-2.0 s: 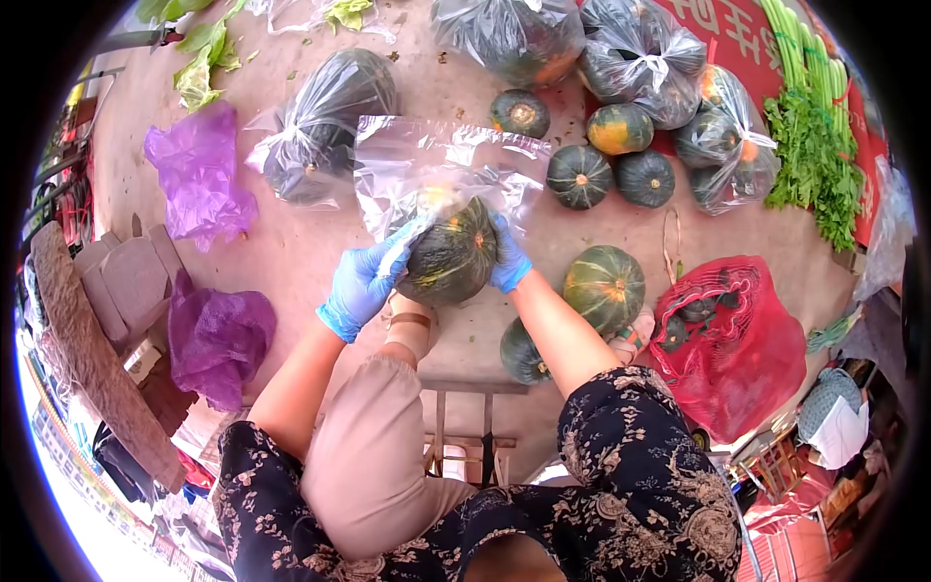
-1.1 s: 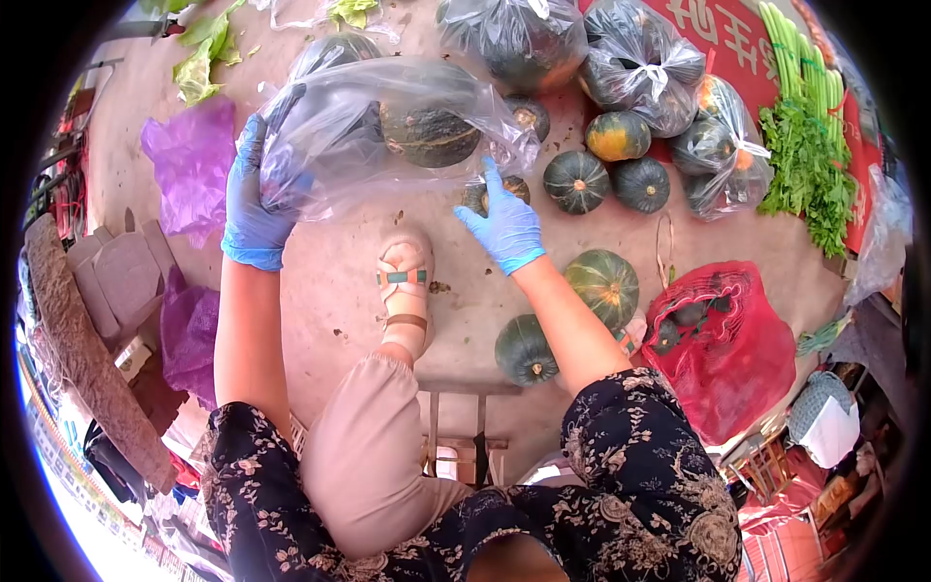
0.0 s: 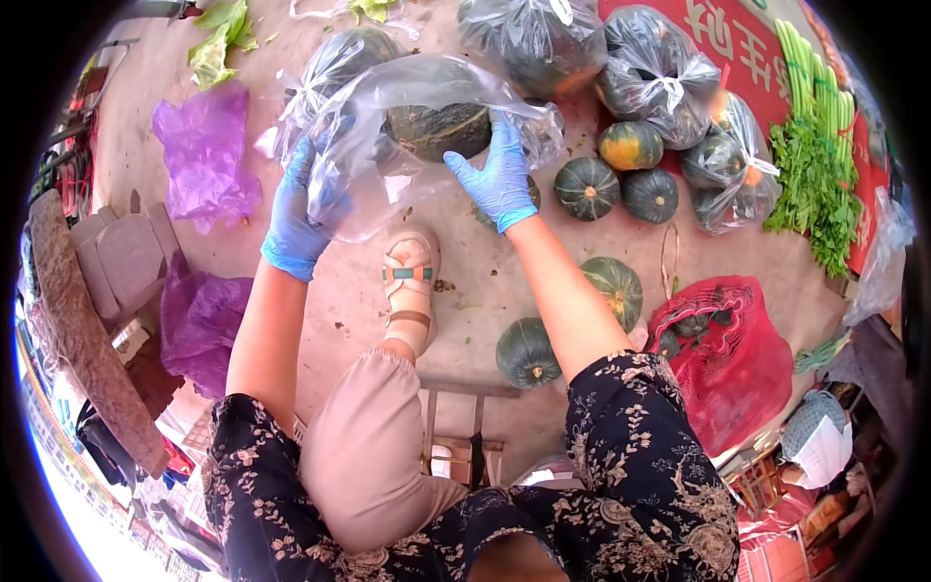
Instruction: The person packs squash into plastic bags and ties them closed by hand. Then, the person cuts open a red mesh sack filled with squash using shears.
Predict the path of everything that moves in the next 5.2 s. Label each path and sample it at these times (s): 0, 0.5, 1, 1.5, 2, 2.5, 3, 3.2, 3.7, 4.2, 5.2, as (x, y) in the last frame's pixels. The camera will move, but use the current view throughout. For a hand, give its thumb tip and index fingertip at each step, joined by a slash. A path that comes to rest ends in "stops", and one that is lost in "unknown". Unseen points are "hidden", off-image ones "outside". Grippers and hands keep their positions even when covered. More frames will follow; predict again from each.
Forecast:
clear plastic bag: (415, 143) (442, 113) (465, 129) (445, 143) (443, 149) (429, 139) (479, 147) (489, 152) (513, 156) (475, 144) (466, 158)
large green squash with orange patch: (439, 125) (437, 116) (461, 137) (448, 144) (449, 134) (491, 140) stops
small dark green squash: (649, 195) (649, 195) (649, 195) (649, 195) (649, 195) (649, 195) (649, 195) (649, 190) (639, 207) (431, 185) (469, 195)
left hand: (308, 137)/(338, 124) (382, 137)/(388, 122) (416, 129)/(433, 137) (339, 149)/(356, 142) (334, 171)/(351, 174) (293, 146)/(307, 145) (364, 131)/(382, 141) (373, 129)/(391, 140) (431, 133)/(446, 140) (358, 177)/(372, 170) (332, 155)/(348, 161)
right hand: (454, 152)/(493, 113) (477, 89)/(465, 94) (498, 121)/(507, 111) (446, 168)/(437, 119) (409, 131)/(449, 86) (412, 166)/(409, 154) (628, 188)/(634, 182) (632, 191)/(683, 184) (654, 201)/(644, 181) (450, 150)/(408, 157) (630, 140)/(611, 146)

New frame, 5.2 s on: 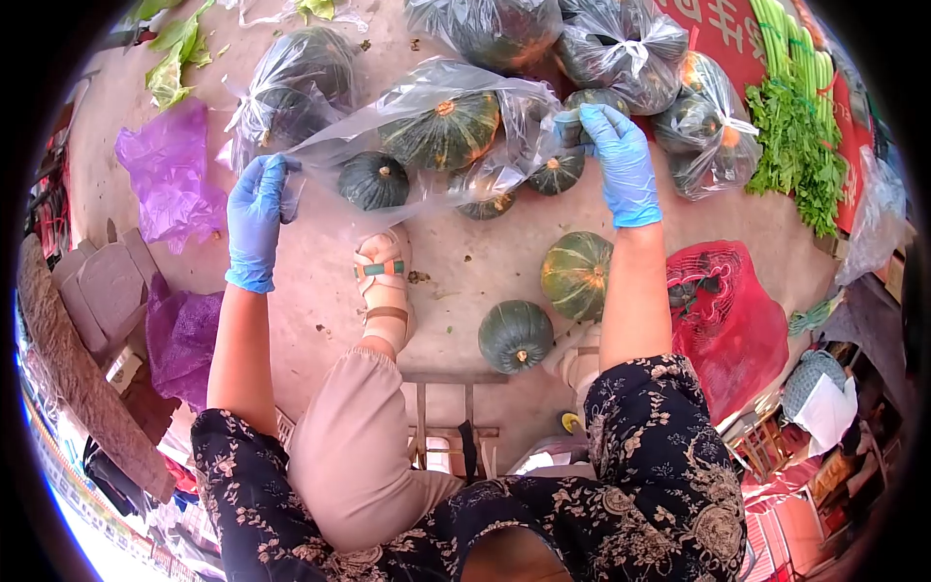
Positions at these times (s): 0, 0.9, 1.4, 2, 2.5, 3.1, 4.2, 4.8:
clear plastic bag: (415, 145) (426, 149) (423, 142) (431, 136) (412, 147) (424, 160) (447, 231) (495, 196)
large green squash with orange patch: (441, 125) (441, 125) (441, 125) (441, 125) (441, 125) (441, 125) (491, 175) (519, 166)
small mottled green squash: (483, 191) (479, 255) (368, 170) (367, 167) (367, 167) (367, 167) (371, 236) (438, 182)
small green squash with orange spot: (527, 105) (527, 105) (527, 105) (518, 96) (464, 158) (424, 202) (430, 272) hidden
left hand: (278, 162)/(295, 166) (289, 169)/(308, 164) (326, 197)/(335, 182) (302, 161)/(311, 143) (351, 194)/(357, 174) (347, 198)/(350, 183) (316, 226)/(336, 227) (399, 194)/(407, 197)
right hand: (588, 106)/(568, 115) (488, 235)/(452, 232) (402, 141)/(371, 146) (512, 101)/(540, 72) (468, 191)/(468, 112) (453, 187)/(475, 171) (604, 141)/(576, 153) (435, 235)/(445, 226)

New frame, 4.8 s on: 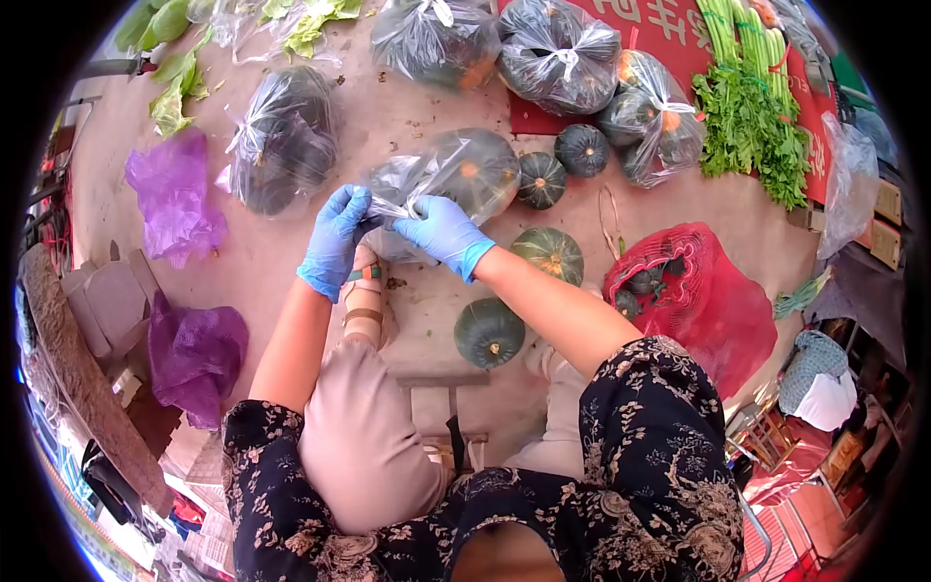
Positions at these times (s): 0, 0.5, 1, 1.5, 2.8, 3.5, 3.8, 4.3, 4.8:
clear plastic bag: (441, 189) (464, 172) (462, 186) (447, 190) (435, 186) (424, 190) (430, 188) (431, 173) (431, 175)
left hand: (363, 191)/(370, 195) (411, 190)/(441, 189) (460, 232)/(465, 238) (476, 248)/(483, 253) (351, 191)/(355, 209) (346, 199)/(357, 191) (404, 218)/(413, 186) (428, 239)/(432, 198) (427, 228)/(434, 206)
right hand: (394, 224)/(404, 220) (451, 225)/(415, 220) (415, 280)/(417, 287) (404, 272)/(403, 274) (441, 194)/(443, 207) (472, 168)/(456, 162) (444, 180)/(432, 189) (418, 227)/(400, 229) (409, 225)/(403, 224)

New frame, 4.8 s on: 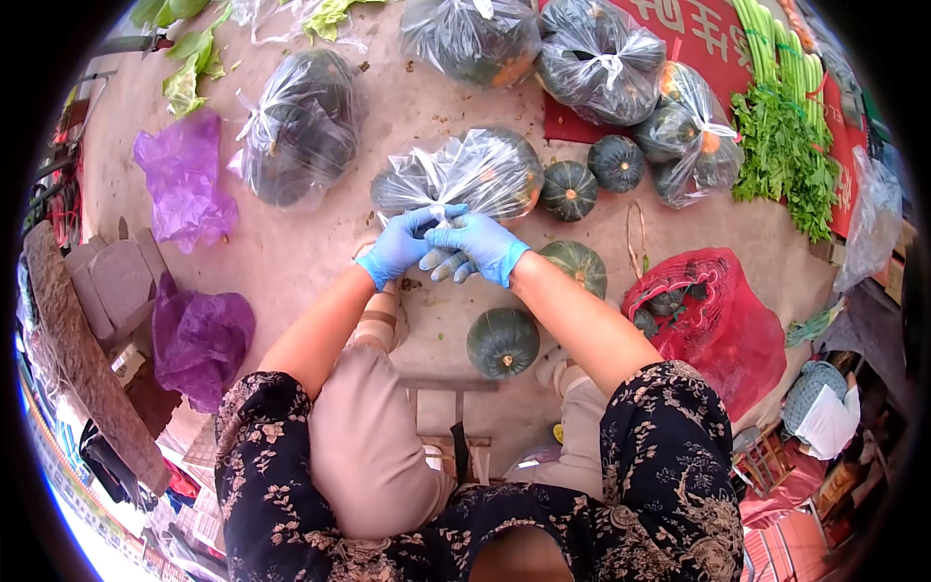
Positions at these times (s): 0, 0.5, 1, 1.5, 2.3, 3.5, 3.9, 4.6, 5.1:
clear plastic bag: (458, 182) (458, 190) (454, 192) (457, 188) (415, 165) (324, 74) (330, 64) (328, 75) (328, 75)
large green squash with orange patch: (496, 172) (496, 172) (496, 172) (496, 172) (429, 122) (312, 41) stops
left hand: (451, 239)/(459, 215) (440, 231)/(437, 228) (415, 219)/(412, 225) (453, 206)/(439, 208) (394, 139)/(398, 162) (272, 60)/(280, 63) (317, 90)/(296, 73) (392, 180)/(413, 173) (383, 144)/(388, 109)
right hand: (432, 235)/(425, 232) (468, 200)/(454, 207) (484, 193)/(493, 201) (475, 185)/(483, 185) (467, 205)/(454, 219) (389, 141)/(394, 121) (493, 147)/(512, 120) (425, 185)/(421, 161) (412, 106)/(405, 77)

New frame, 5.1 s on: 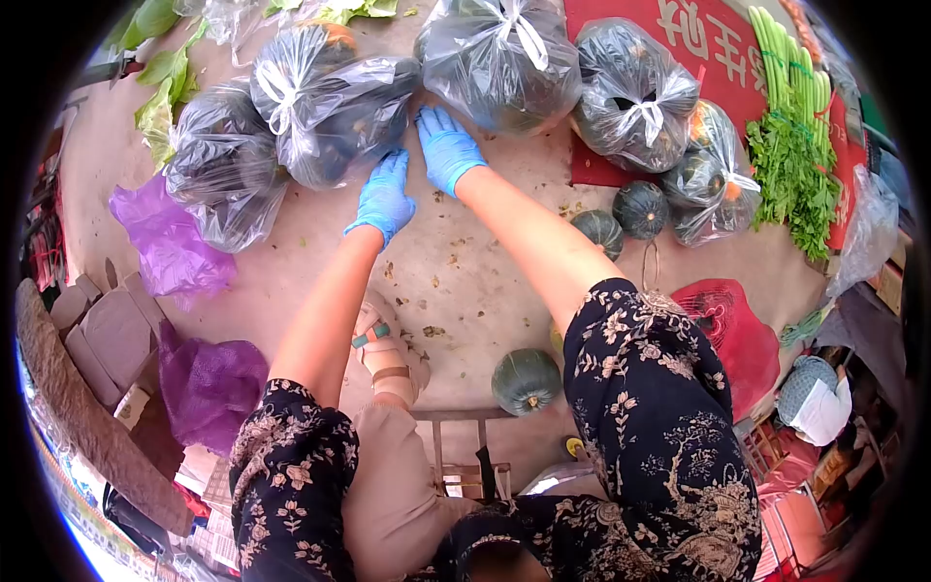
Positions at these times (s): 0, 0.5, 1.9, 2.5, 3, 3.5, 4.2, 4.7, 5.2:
small striped dark green squash: (595, 236) (603, 237) (578, 204) (590, 183) stops
left hand: (401, 195)/(403, 153) (483, 240)/(492, 232) (498, 240)/(511, 225) (507, 273)/(541, 257) (419, 219)/(441, 180) (376, 305)/(394, 280) (407, 338)/(426, 324) (425, 350)/(457, 331) (355, 297)/(357, 265)
right hand: (432, 150)/(422, 114) (567, 214)/(571, 200) (579, 229)/(585, 175) (526, 285)/(542, 252) (472, 199)/(478, 160) (470, 306)/(460, 275) (454, 334)/(449, 309) (477, 333)/(499, 296) (408, 302)/(398, 274)

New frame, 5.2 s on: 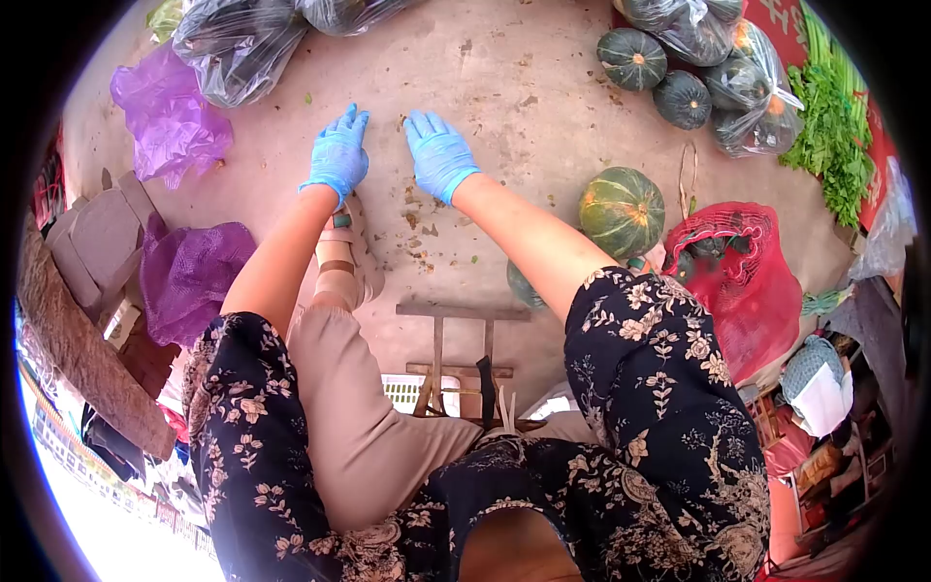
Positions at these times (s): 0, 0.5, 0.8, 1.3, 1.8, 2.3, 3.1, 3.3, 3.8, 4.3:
large yellow-striped green squash: (621, 212) (621, 212) (621, 212) (621, 212) (621, 212) (621, 212) (621, 212) (621, 212) (621, 212) (659, 198)
left hand: (359, 149)/(366, 115) (403, 284)/(407, 278) (387, 210)/(391, 161) (420, 197)/(429, 194) (428, 183)/(430, 184) (588, 310)/(606, 242) (669, 567)/(703, 528) (573, 248)/(587, 218) (614, 244)/(587, 221) (687, 196)/(660, 175)
right hand: (420, 152)/(411, 120) (430, 278)/(426, 264) (419, 191)/(412, 165) (464, 179)/(457, 173) (451, 177)/(438, 188) (622, 309)/(561, 198) (811, 445)/(807, 415) (825, 446)/(826, 412) (712, 272)/(684, 258) (707, 209)/(681, 196)

